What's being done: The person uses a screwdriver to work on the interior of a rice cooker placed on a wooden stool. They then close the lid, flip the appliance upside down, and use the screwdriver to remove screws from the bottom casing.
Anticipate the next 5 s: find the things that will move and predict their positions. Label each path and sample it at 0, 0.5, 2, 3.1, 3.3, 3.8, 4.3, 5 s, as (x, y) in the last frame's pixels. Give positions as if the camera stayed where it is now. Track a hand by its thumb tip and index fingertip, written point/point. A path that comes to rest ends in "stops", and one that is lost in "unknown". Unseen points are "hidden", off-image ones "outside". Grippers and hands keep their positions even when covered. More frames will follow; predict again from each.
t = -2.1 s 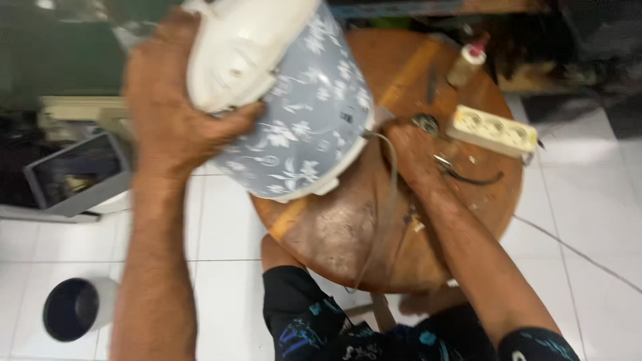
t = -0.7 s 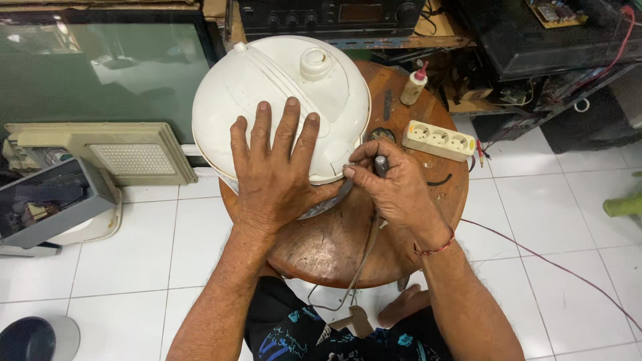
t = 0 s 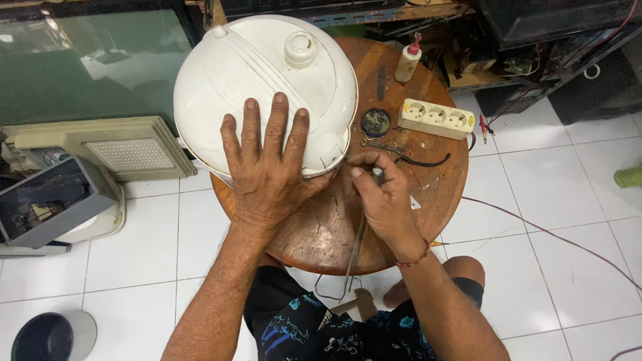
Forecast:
floral rice cooker with white lid: (265, 104) (279, 117) (278, 112) (277, 105) stops
yellow screwdriver with clear handle: (377, 178) (431, 245) (397, 203) (382, 193) (382, 193) (369, 191) stops
right hand: (355, 176)/(351, 171) (466, 220)/(448, 217) (416, 216)/(427, 212) (393, 212)/(405, 213) (392, 213)/(406, 213) (385, 220)/(389, 225) (388, 222)/(386, 232) (382, 220)/(385, 219)

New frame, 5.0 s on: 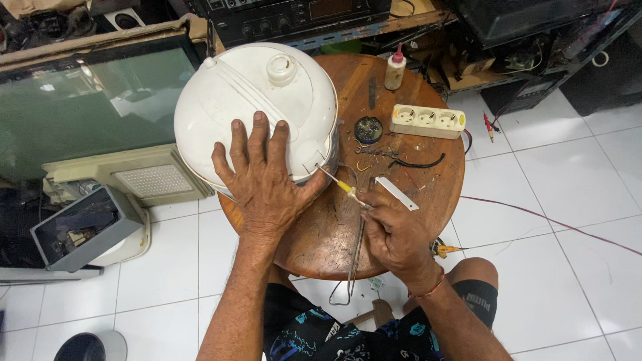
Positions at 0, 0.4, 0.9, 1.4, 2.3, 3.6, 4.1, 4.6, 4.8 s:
floral rice cooker with white lid: (256, 120) (255, 122) (254, 123) (255, 120) (253, 122) (286, 119) (274, 120) (261, 123) (262, 126)
yellow screwdriver with clear handle: (350, 192) (348, 192) (352, 194) (353, 195) (356, 197) (348, 198) (345, 193) (370, 192) (419, 188)
left hand: (323, 170)/(282, 130) (326, 169)/(282, 131) (326, 168)/(282, 131) (327, 170)/(282, 131) (326, 169)/(281, 130) (339, 171)/(283, 127) (334, 173)/(279, 126) (321, 182)/(279, 129) (316, 183)/(281, 127)
right hand: (366, 220)/(369, 218) (364, 223)/(367, 224) (367, 220)/(368, 210) (365, 222)/(368, 208) (366, 218)/(375, 201) (357, 217)/(369, 198) (358, 213)/(367, 192) (383, 218)/(388, 197) (424, 205)/(427, 190)

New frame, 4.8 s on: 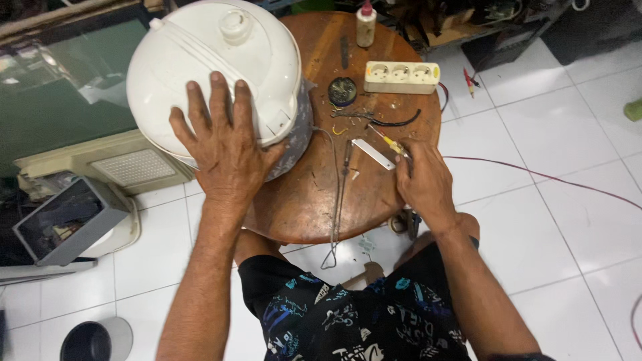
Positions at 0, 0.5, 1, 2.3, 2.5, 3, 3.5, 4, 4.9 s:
floral rice cooker with white lid: (219, 90) (218, 88) (210, 92) (184, 99) (180, 97) (177, 114) (167, 113) stops
yellow screwdriver with clear handle: (394, 146) (382, 143) hidden (383, 144) stops
clear plastic condensation cup: (308, 86) (308, 86) hidden (348, 220) (321, 226) (212, 122) (183, 111) (178, 109) (185, 120)
left hand: (285, 148)/(238, 89) (281, 143)/(232, 78) (220, 138)/(165, 60) (157, 102)/(108, 53) (154, 107)/(99, 58) (107, 79)/(119, 55) (137, 79)/(127, 57) (137, 75)/(132, 54) (179, 109)/(139, 67)
right hand: (398, 163)/(401, 148) (385, 149)/(388, 139) (294, 108)/(285, 94) (356, 250)/(343, 211) (334, 260)/(312, 211) (207, 146)/(221, 95) (175, 130)/(193, 86) (176, 128)/(186, 86) (177, 141)/(188, 99)

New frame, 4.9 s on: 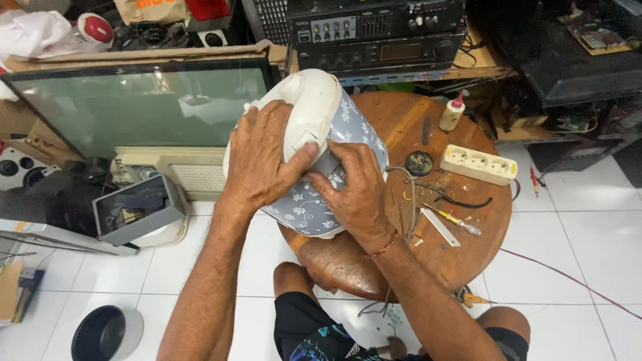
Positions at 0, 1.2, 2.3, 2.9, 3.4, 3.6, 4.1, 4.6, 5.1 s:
floral rice cooker with white lid: (306, 152) (331, 163) (327, 164) (333, 167) (326, 162) (326, 163) (332, 163) (345, 167) (345, 164)
clear plastic condensation cup: (325, 163) (346, 225) hidden hidden hidden hidden hidden hidden hidden
left hand: (322, 154)/(296, 116) (283, 182)/(252, 164) (229, 128)/(261, 113) (245, 164)/(270, 141) (263, 122)/(277, 128) (283, 112)/(289, 111) (304, 105)/(289, 100) (321, 122)/(314, 94) (338, 154)/(381, 123)
right hand: (308, 176)/(329, 148) (403, 136)/(399, 114) (447, 180)/(422, 152) (410, 143)/(403, 121) (389, 218)/(402, 186) (364, 263)/(383, 219) (375, 285)/(367, 269) (425, 206)/(426, 208) (431, 203)/(433, 201)

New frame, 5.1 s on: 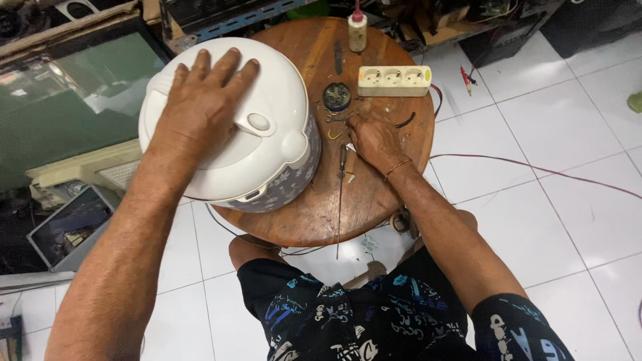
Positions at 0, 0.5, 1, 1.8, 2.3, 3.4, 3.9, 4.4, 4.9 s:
floral rice cooker with white lid: (231, 124) (240, 123) (237, 120) (214, 77) (187, 103) (264, 134) (233, 146) (219, 154) (228, 167)
left hand: (219, 115)/(254, 66) (254, 119)/(194, 25) (178, 93)/(164, 52) (84, 156)/(82, 140) (168, 179)/(167, 167) (197, 193)/(199, 182) (150, 165)/(127, 133) (157, 188)/(124, 150) (169, 203)/(126, 166)
right hand: (353, 135)/(354, 133) (327, 171)/(323, 157) (325, 169)/(305, 155) unknown

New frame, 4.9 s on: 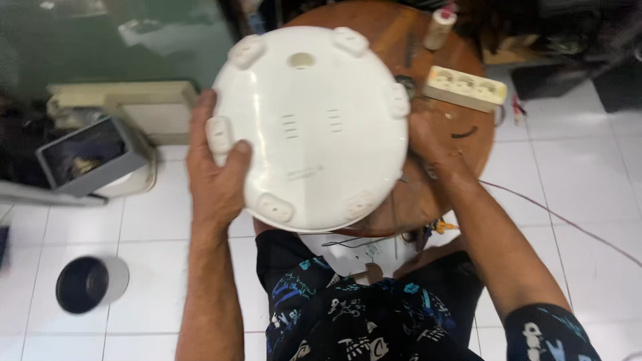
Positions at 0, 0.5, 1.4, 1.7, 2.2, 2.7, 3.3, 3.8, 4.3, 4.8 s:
floral rice cooker with white lid: (309, 128) (315, 127) (302, 137) (308, 144) (330, 154) (341, 151) (341, 156) (352, 157) (354, 158) (360, 143)
small silver screw: hidden hidden hidden (451, 13) (453, 117) (448, 103) (390, 146) (322, 195) hidden hidden
left hand: (243, 149)/(211, 99) (253, 149)/(222, 92) (299, 213)/(239, 169) (273, 230)/(215, 187) (218, 108)/(256, 102) (250, 151)/(250, 90) (289, 173)/(259, 96) (309, 179)/(270, 102) (321, 182)/(279, 106) (313, 177)/(323, 163)
right hand: (397, 124)/(401, 126) (461, 104)/(458, 98) (397, 67)/(388, 65) (458, 27)/(455, 20) (462, 117)/(458, 116) (462, 109)/(458, 105) (391, 211)/(395, 197) (328, 200)/(322, 191) (336, 204)/(337, 211) (350, 188)/(350, 179)

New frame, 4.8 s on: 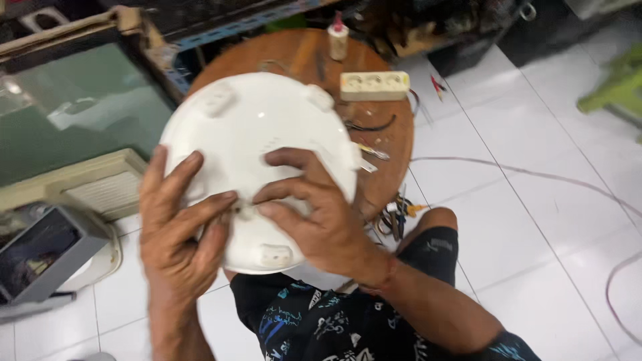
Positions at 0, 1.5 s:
floral rice cooker with white lid: (257, 170) (231, 153)
left hand: (225, 215)/(229, 199) (174, 176)/(165, 170)
right hand: (259, 214)/(255, 207) (379, 161)/(377, 147)

